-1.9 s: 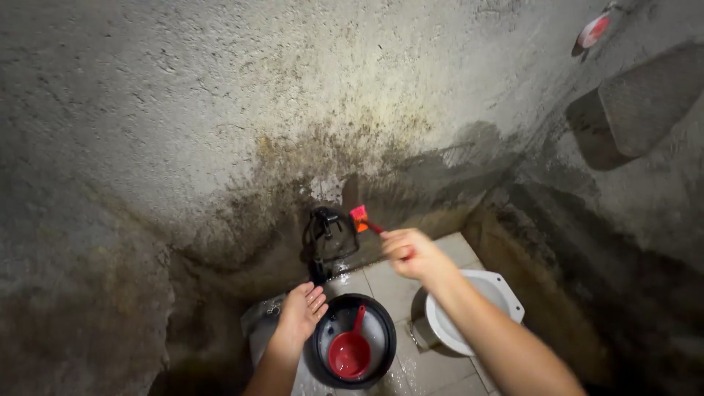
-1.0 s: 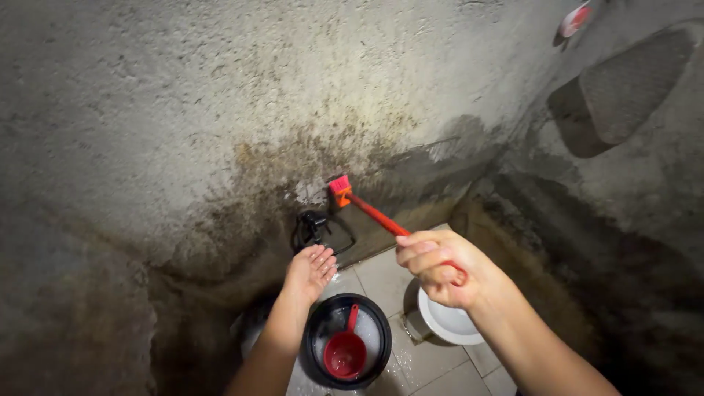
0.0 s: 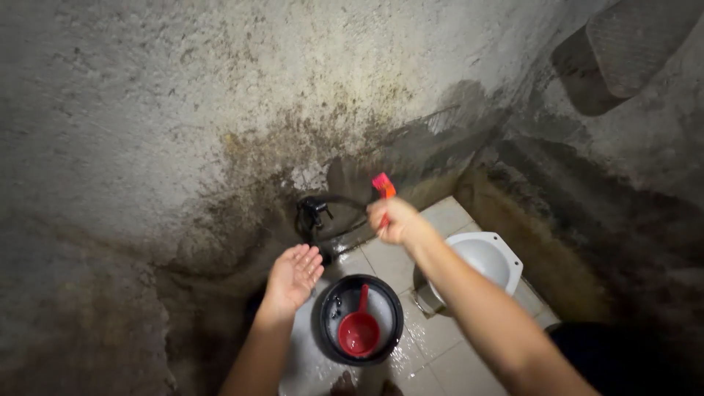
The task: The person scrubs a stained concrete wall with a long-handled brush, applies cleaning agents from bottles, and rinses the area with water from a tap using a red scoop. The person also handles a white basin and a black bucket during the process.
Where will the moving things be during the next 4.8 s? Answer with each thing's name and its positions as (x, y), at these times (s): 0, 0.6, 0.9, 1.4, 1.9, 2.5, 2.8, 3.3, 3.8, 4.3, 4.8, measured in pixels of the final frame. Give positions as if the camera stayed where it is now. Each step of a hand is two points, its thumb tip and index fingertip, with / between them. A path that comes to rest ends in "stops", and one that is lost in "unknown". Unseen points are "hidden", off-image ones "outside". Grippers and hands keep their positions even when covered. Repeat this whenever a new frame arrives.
red long-handled scrub brush: (386, 199) (384, 202) (382, 201) (401, 186) (432, 168) (424, 179) (390, 199) (434, 177) (448, 163) (465, 163) (476, 162)
left hand: (296, 247)/(309, 244) (275, 262)/(289, 259) (279, 258)/(291, 256) (286, 259)/(299, 258) (291, 265)/(301, 265) (310, 254)/(323, 253) (323, 231)/(331, 232) (339, 224)/(348, 225) (357, 197)/(369, 195) (348, 193)/(358, 193) (369, 181)/(379, 183)
right hand: (371, 208)/(383, 208) (370, 215)/(377, 217) (367, 235)/(371, 249) (372, 218)/(375, 222) (397, 192)/(398, 196) (404, 195)/(411, 194) (385, 226)/(392, 234) (423, 198)/(434, 204) (429, 174)/(437, 175) (467, 191)/(481, 196) (476, 209)/(482, 207)

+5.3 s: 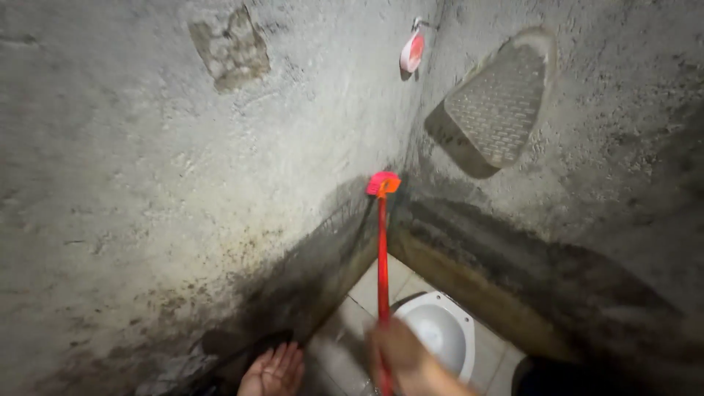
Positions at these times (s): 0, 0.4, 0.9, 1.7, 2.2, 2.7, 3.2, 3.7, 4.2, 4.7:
red long-handled scrub brush: (383, 275) (371, 252) (352, 265) (283, 381) (291, 362) (308, 330) (332, 302) (353, 275) (348, 302) (358, 294)
left hand: (270, 346)/(285, 340) (249, 363)/(264, 358) (214, 390)/(233, 379) outside outside outside outside (263, 369)/(273, 365) (260, 363)/(271, 359) (257, 376)/(270, 373)
right hand: (374, 304)/(382, 311) (347, 306)/(353, 312) (323, 305)/(325, 312) outside outside (293, 341)/(304, 347) (320, 310)/(325, 311) (337, 297)/(344, 299) (357, 322)/(368, 325) (357, 310)/(370, 318)

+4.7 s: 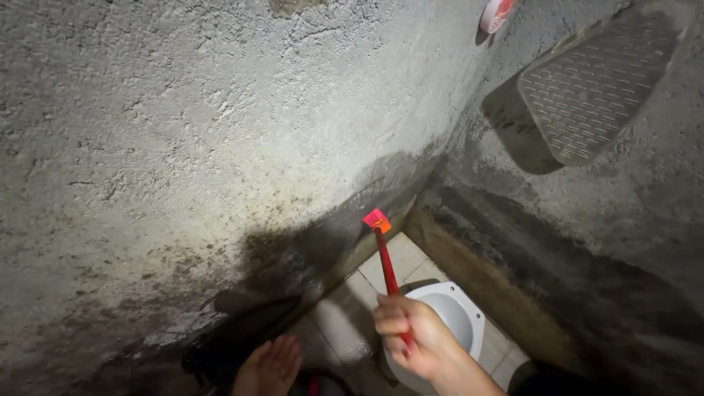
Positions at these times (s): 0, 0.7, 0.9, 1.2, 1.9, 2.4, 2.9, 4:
red long-handled scrub brush: (389, 277) (313, 328) (289, 340) (245, 382) (204, 364) (205, 359) (217, 366) outside
left hand: (268, 342)/(281, 340) outside outside outside outside outside outside outside
right hand: (386, 294)/(400, 304) (303, 354)/(314, 355) (263, 346)/(271, 347) outside (174, 362)/(184, 365) (157, 341)/(166, 345) (164, 383)/(159, 391) outside

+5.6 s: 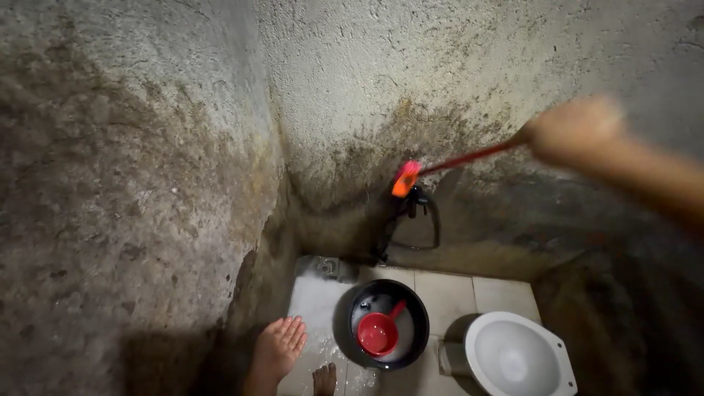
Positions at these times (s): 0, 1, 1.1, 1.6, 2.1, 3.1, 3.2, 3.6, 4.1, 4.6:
red long-handled scrub brush: (473, 156) (429, 188) (397, 212) (441, 181) (410, 161) (472, 155) (430, 176) (355, 188) (323, 197) (460, 166)
left hand: (282, 328)/(294, 318) (298, 300)/(310, 296) (303, 301)/(314, 298) (298, 266)/(308, 264) (277, 247)/(289, 245) (276, 262)/(286, 260) (279, 265)/(290, 263) (271, 267)/(282, 265) (275, 288)/(285, 286) (294, 243)/(304, 243)
right hand: (528, 149)/(518, 147) (475, 192)/(477, 192) (441, 213)/(445, 214) (510, 190)/(508, 189) (476, 166)/(453, 155) (550, 168)/(537, 157) (489, 187)/(489, 184) (385, 188)/(389, 186) (334, 196)/(338, 198) (527, 169)/(520, 162)

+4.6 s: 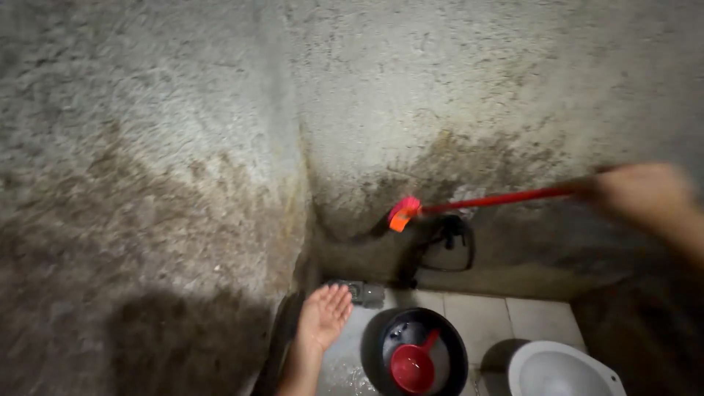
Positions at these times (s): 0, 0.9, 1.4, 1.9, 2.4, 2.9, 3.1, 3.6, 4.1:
red long-handled scrub brush: (500, 199) (577, 215) (428, 302) (412, 348) (384, 341) (385, 337) (384, 325) (439, 342) (536, 343)
left hand: (324, 290)/(334, 289) (346, 286)/(356, 284) (384, 317)/(389, 321) (424, 363)/(420, 355) (401, 376)/(382, 359) (379, 371)/(364, 358) (373, 370)/(356, 349) (449, 369)/(439, 362) (421, 292)/(426, 297)
right hand: (584, 203)/(573, 194) (665, 234)/(655, 213) (461, 324)/(465, 331) (412, 351)/(412, 354) (384, 343)/(390, 350) (371, 330)/(368, 343) (366, 334)/(361, 345) (426, 355)/(419, 352) (534, 367)/(528, 384)

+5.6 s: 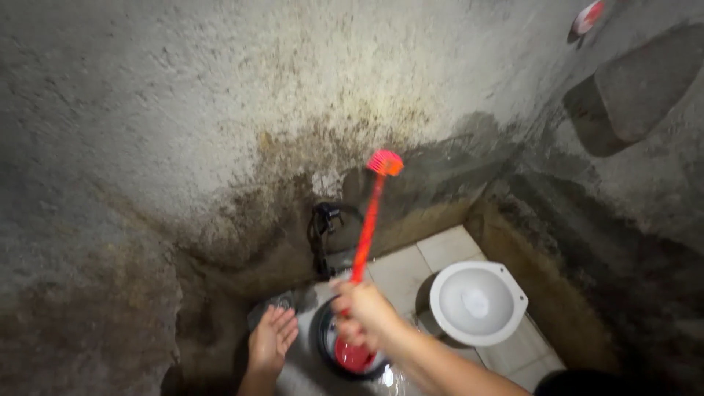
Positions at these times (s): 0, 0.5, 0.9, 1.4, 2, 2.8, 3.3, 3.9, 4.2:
red long-handled scrub brush: (367, 233) (368, 236) (346, 234) (367, 229) (429, 214) (409, 210) (438, 214) (393, 244) (423, 231)
left hand: (269, 309)/(283, 309) (268, 313)/(282, 314) (271, 316)/(285, 316) (243, 350)/(260, 349) (247, 303)/(264, 303) (305, 270)/(320, 274) (330, 255)/(341, 260) (320, 267)/(335, 271) (345, 273)/(358, 281)
right hand: (348, 287)/(347, 290) (342, 268)/(351, 272) (328, 257)/(343, 262) (336, 243)/(338, 242) (394, 238)/(399, 240) (394, 230)/(401, 239) (422, 233)/(430, 233) (402, 252)/(413, 252) (407, 244)/(419, 246)

